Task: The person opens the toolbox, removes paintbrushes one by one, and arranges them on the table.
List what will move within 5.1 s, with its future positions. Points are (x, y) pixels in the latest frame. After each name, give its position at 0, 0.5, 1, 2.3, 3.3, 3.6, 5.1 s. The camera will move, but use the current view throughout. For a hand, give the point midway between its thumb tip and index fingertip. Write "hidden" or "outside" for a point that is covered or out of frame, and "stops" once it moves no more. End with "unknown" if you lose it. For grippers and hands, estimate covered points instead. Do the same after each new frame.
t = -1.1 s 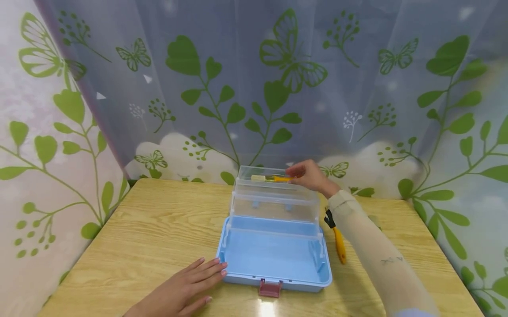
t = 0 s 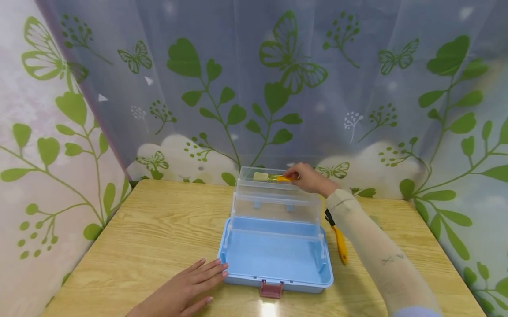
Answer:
small paintbrush with orange handle: (281, 179) (283, 171) (289, 167) (317, 183) (333, 200) (341, 207) (394, 221)
right hand: (285, 178) (287, 174) (293, 170) (319, 188) (333, 202) (340, 207) (386, 223)

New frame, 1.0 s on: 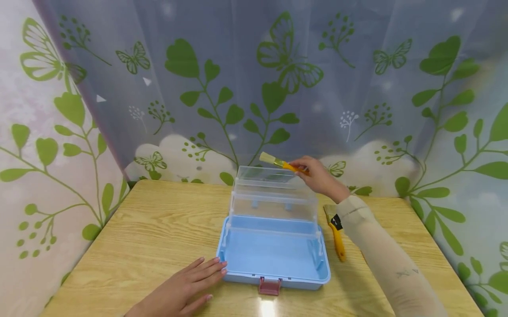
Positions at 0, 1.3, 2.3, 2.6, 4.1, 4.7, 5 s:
small paintbrush with orange handle: (287, 166) (314, 182) (330, 198) (338, 205) (389, 218) (397, 228) (398, 234)
right hand: (291, 169) (316, 186) (330, 200) (336, 205) (382, 221) (390, 231) (394, 236)

